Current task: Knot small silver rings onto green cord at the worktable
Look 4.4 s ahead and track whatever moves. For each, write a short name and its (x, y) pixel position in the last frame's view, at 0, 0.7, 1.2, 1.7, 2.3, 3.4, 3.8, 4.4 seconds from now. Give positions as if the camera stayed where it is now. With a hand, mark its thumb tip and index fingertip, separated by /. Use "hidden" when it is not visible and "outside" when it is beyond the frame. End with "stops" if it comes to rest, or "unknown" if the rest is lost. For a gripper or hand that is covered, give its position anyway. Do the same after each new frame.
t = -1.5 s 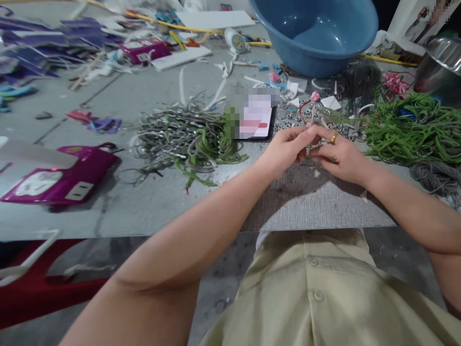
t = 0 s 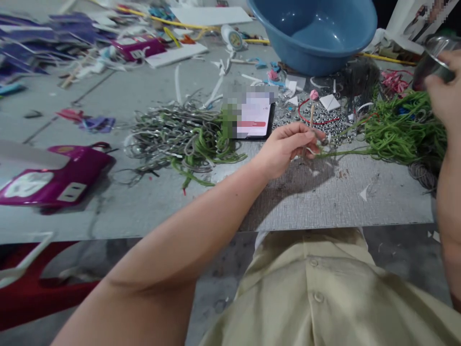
green cord strand: (337, 154) (336, 153) (340, 152) (331, 132) (327, 135) (327, 137) (327, 137) (316, 143)
bundle of green and gray cords: (408, 135) (408, 135) (418, 130) (407, 119) (410, 116) (411, 117) (410, 117) (405, 122)
left hand: (318, 135)/(309, 142) (314, 136)/(317, 136) (319, 145)/(318, 149) (316, 145)/(315, 150) (312, 144)/(311, 148) (309, 142)/(316, 141) (309, 143)/(315, 141) (319, 150)/(324, 130)
right hand: (340, 118)/(339, 104) (432, 74)/outside (403, 165)/(409, 160) (373, 104)/(374, 109) (370, 127)/(369, 128) (371, 134)/(367, 138) (379, 141)/(369, 139) (326, 148)/(322, 151)

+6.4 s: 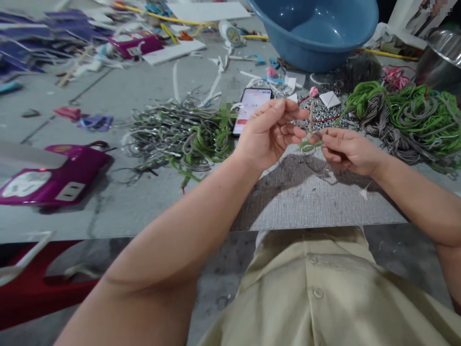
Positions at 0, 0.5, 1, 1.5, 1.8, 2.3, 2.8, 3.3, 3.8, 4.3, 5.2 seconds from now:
green cord strand: (310, 146) (312, 145) (311, 145) (321, 146) (320, 142) (316, 144) (318, 144) (321, 141) (322, 141) (320, 140) (324, 136)
left hand: (285, 98)/(298, 110) (266, 89)/(269, 96) (286, 97)/(267, 128) (324, 145)/(315, 155) (308, 132)/(300, 145) (306, 136)/(298, 146) (307, 135)/(296, 147) (311, 139)/(315, 127) (316, 132)/(310, 142) (324, 133)/(313, 146) (318, 139)/(312, 149)
right hand: (314, 138)/(317, 148) (325, 136)/(332, 146) (322, 139)/(333, 150) (317, 143)/(329, 154) (363, 108)/(368, 119) (341, 131)/(336, 135) (336, 139)/(336, 142) (331, 139)/(328, 144) (328, 131)/(326, 124) (315, 138)/(317, 138) (334, 121)/(323, 102)

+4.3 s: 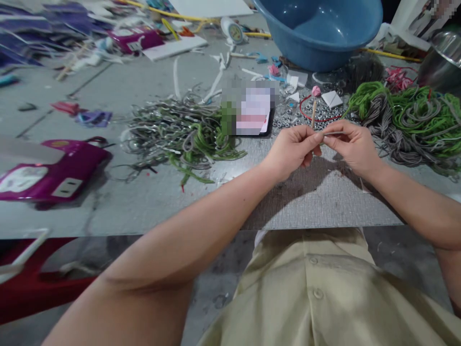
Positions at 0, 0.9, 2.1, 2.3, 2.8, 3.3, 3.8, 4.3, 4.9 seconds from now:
green cord strand: (322, 140) (327, 136) (324, 139) (330, 133) (326, 140) (325, 142) (320, 143) (305, 104) (329, 129)
left hand: (327, 133)/(315, 146) (320, 138)/(314, 148) (312, 136)/(305, 146) (321, 149)/(313, 158) (317, 148)/(312, 157) (316, 156)/(315, 159) (322, 152)/(331, 131) (281, 94)/(281, 108) (311, 133)/(315, 108)
right hand: (318, 138)/(319, 138) (337, 121)/(326, 102) unknown

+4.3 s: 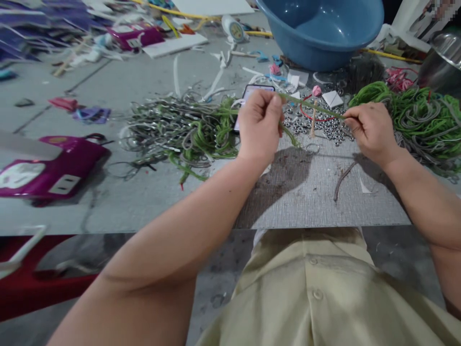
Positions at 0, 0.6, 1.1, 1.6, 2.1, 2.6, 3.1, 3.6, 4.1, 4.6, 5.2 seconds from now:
green cord strand: (306, 104) (330, 129) (322, 135) (320, 136) (315, 135) (329, 116) (323, 122) (330, 151) (327, 165) (328, 161) (329, 149)
thin silver wire ring: (313, 148) (313, 148) (313, 148) (313, 148) (313, 148) (313, 148) (313, 148) (316, 146) (320, 144) (324, 142) (324, 140)
left hand: (282, 93)/(282, 107) (311, 133)/(316, 108) (310, 133)/(315, 135) (301, 129)/(305, 133) (300, 128)/(303, 133) (312, 115)/(299, 131) (310, 108)/(299, 125) (323, 158)/(318, 166) (316, 165)/(315, 172) (317, 160)/(316, 167) (318, 147)/(314, 155)
right hand: (340, 118)/(339, 123) (325, 127)/(331, 133) (321, 143)/(320, 139) (320, 144)/(317, 136) (317, 149)/(319, 145) (371, 96)/(370, 97) (350, 132)/(343, 131) (329, 133)/(323, 135) (320, 146)/(318, 151) (327, 133)/(324, 137) (325, 131)/(326, 137)

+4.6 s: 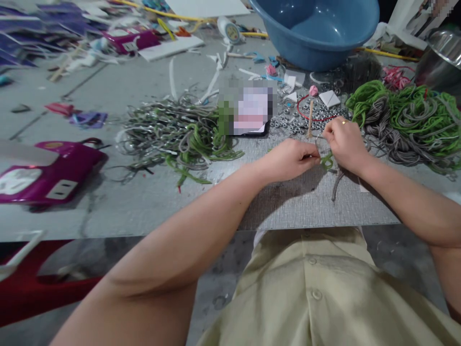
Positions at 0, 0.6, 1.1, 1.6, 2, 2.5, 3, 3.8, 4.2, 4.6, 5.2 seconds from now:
green cord strand: (326, 161) (326, 149) (326, 152) (325, 151) (323, 149) (322, 146) (315, 133) (313, 125) (310, 125) (305, 131) (298, 123)
thin silver wire ring: (321, 142) (319, 141) (320, 141) (318, 137) (314, 135) (311, 130) (306, 109) (278, 93) (270, 91) (263, 89) (256, 83)
left hand: (315, 160)/(314, 167) (316, 147)/(312, 155) (319, 151)/(312, 159) (315, 146)/(310, 153) (316, 147)/(314, 151) (318, 140)/(311, 148) (318, 124)/(310, 140) (281, 102)/(286, 111) (274, 98)/(277, 108) (265, 95)/(268, 107) (254, 89)/(256, 105)
right hand: (325, 133)/(322, 137) (322, 131)/(323, 137) (322, 129)/(323, 136) (324, 124)/(325, 129) (322, 137)/(314, 141) (319, 137)/(315, 130) (316, 132)/(310, 142) (314, 134)/(327, 153) (320, 132)/(320, 147) (319, 142)/(320, 156) (321, 139)/(321, 150)

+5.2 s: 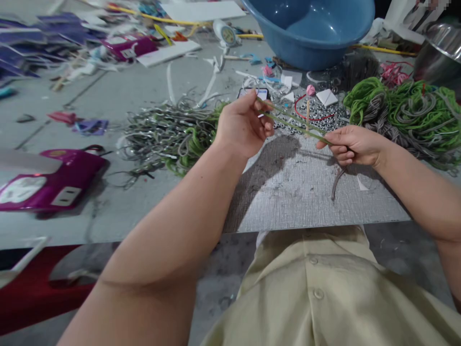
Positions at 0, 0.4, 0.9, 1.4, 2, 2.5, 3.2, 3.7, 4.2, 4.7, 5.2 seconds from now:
green cord strand: (295, 123) (295, 123) (295, 126) (296, 126) (296, 130) (305, 148) (312, 153) (312, 153) (311, 151) (299, 126) (256, 127)
thin silver wire ring: (250, 85) (247, 83) (245, 82) (242, 80) (236, 79) (298, 108) (311, 129) (313, 129) (305, 118) (274, 92) (232, 71)
left hand: (250, 91)/(252, 107) (249, 89)/(251, 106) (247, 86)/(250, 104) (244, 83)/(250, 99) (243, 84)/(249, 96) (309, 115)/(298, 132) (319, 136)/(312, 148) (322, 140)/(309, 146) (314, 131)/(307, 138) (279, 98)/(277, 110) (251, 68)/(244, 97)
right hand: (319, 139)/(319, 149) (319, 140)/(318, 148) (319, 149)/(317, 154) (318, 155)/(319, 159) (319, 161)/(324, 169) (310, 137)/(309, 124) (314, 135)/(311, 136) (316, 135)/(314, 137) (307, 140)/(306, 137) (305, 151)/(308, 161) (329, 153)/(338, 153)

